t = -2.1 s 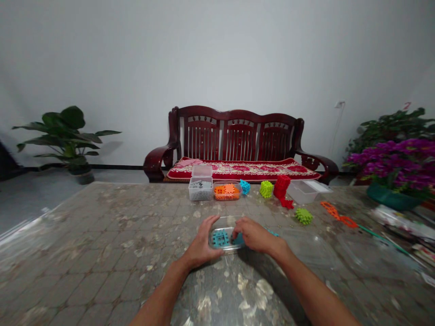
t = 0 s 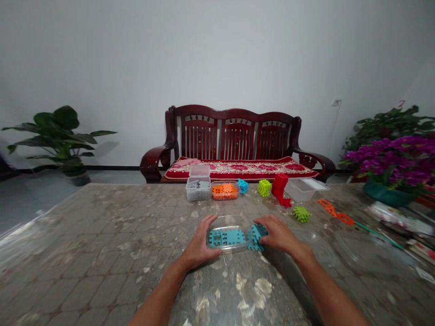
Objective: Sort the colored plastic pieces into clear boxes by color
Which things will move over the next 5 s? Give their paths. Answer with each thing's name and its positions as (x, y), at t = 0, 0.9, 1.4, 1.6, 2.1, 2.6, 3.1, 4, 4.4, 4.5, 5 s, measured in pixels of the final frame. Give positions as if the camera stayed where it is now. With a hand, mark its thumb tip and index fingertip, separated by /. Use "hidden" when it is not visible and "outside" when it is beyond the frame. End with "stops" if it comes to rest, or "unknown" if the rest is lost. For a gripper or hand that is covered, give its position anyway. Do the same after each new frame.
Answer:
teal square plastic tile: (261, 231) (219, 232) (219, 232) (219, 232) hidden hidden hidden hidden hidden hidden hidden
teal square plastic tile: hidden (258, 234) (260, 233) (259, 222) (219, 234) stops
right hand: (264, 239)/(254, 222) (256, 223)/(249, 212) (267, 241)/(254, 224) (263, 232)/(255, 212) (226, 241)/(219, 227) (237, 223)/(228, 217) (267, 242)/(257, 234) (267, 241)/(258, 233) (261, 255)/(255, 253) (262, 255)/(255, 254) (261, 233)/(256, 236)

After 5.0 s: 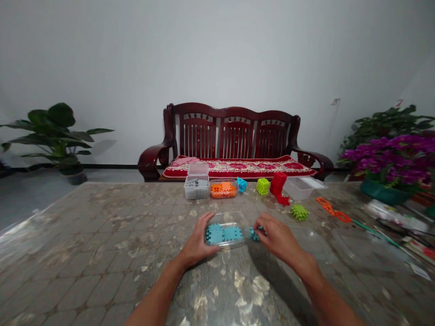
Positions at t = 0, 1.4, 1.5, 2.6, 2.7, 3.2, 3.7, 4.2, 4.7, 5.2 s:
small teal plastic piece: (254, 235) (256, 264) (255, 264) (262, 250) (262, 249) (261, 251) (233, 221) (227, 229) stops
teal plastic frame piece: hidden (262, 231) (262, 231) (262, 231) (262, 231) (262, 231) (262, 231) (262, 231) (265, 230) (251, 219)
right hand: (259, 232)/(255, 234) (261, 259)/(245, 259) (262, 261)/(244, 259) (268, 259)/(260, 249) (267, 258)/(260, 251) (274, 256)/(260, 251) (245, 226)/(235, 221) (234, 228)/(226, 228) (269, 236)/(260, 223) (255, 228)/(247, 212)

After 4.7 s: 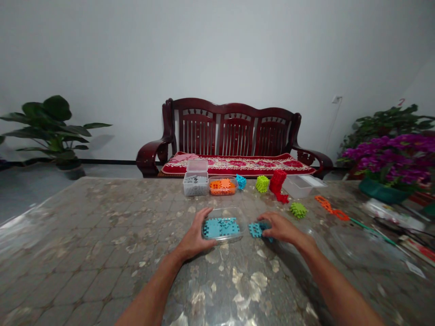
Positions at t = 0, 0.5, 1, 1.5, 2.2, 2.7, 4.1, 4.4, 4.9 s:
teal plastic frame piece: (264, 226) (250, 216) (228, 223) (229, 225) (229, 225) hidden hidden hidden hidden
teal toothed plastic tile: (256, 230) (256, 230) (256, 230) (256, 230) (256, 228) (238, 217) (227, 223) stops
right hand: (267, 232)/(258, 219) (254, 225)/(246, 208) (234, 231)/(224, 225) (254, 218)/(248, 215) (263, 237)/(253, 222) (248, 225)/(237, 209) (263, 223)/(258, 216) (249, 204)/(250, 189) (237, 190)/(247, 174)

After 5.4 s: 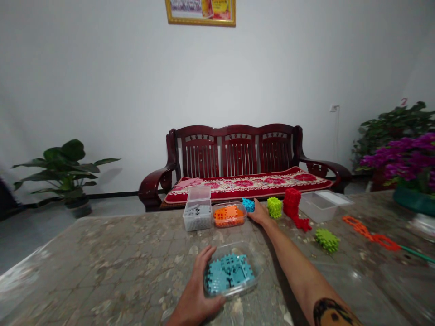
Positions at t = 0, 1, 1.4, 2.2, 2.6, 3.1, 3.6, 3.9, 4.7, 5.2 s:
blue interlocking plastic cube: (248, 206) (262, 230) (268, 254) (271, 261) (272, 265) (272, 264) (272, 261) (271, 270) (275, 260) (275, 260)
small blue plastic piece: hidden hidden hidden hidden hidden hidden (266, 247) (254, 259) (240, 274) (240, 274)
left hand: (216, 299)/(215, 251) (223, 292)/(216, 248) (224, 290)/(216, 247) (223, 292)/(216, 247) (225, 291)/(217, 244) (224, 291)/(218, 245) (226, 293)/(219, 245) stops
right hand: (246, 213)/(252, 201) (264, 240)/(266, 230) (271, 265)/(271, 248) (273, 274)/(272, 241) (269, 268)/(268, 244) (273, 264)/(269, 250) (274, 262)/(271, 245) (262, 272)/(254, 245) (248, 274)/(243, 283) (250, 268)/(253, 284)

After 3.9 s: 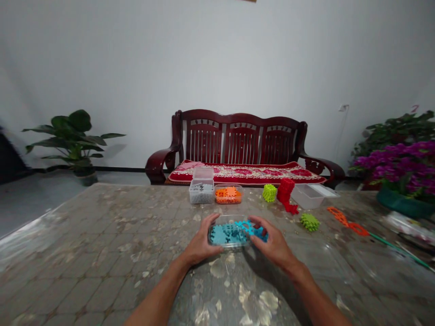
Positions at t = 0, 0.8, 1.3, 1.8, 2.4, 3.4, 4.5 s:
small blue plastic piece: (247, 227) (235, 237) stops
right hand: (253, 237)/(249, 217) (242, 237)/(236, 243) (244, 233)/(244, 245) (240, 235)/(236, 244) (250, 225)/(242, 229) (265, 232)/(263, 217) (285, 244)/(281, 242)

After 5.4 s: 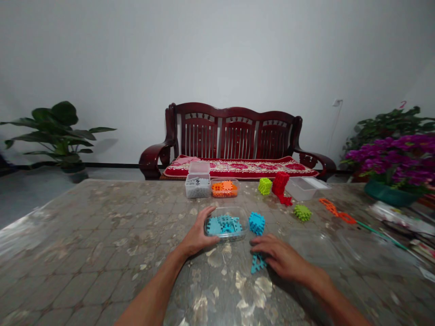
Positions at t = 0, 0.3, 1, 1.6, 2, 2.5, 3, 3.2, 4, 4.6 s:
small teal toothed piece: (258, 262) (253, 258) (224, 220) (225, 223) (225, 222) (225, 222) hidden hidden hidden hidden
blue square plastic frame: hidden hidden hidden hidden (256, 219) (254, 211) (216, 226) stops
right hand: (271, 260)/(254, 253) (265, 260)/(253, 257) (233, 221)/(228, 216) (227, 215)/(223, 216) (259, 217)/(256, 208) (255, 219)/(251, 205) (226, 226)/(217, 217) (225, 228)/(214, 220) (261, 228)/(257, 212) (262, 224)/(259, 210)

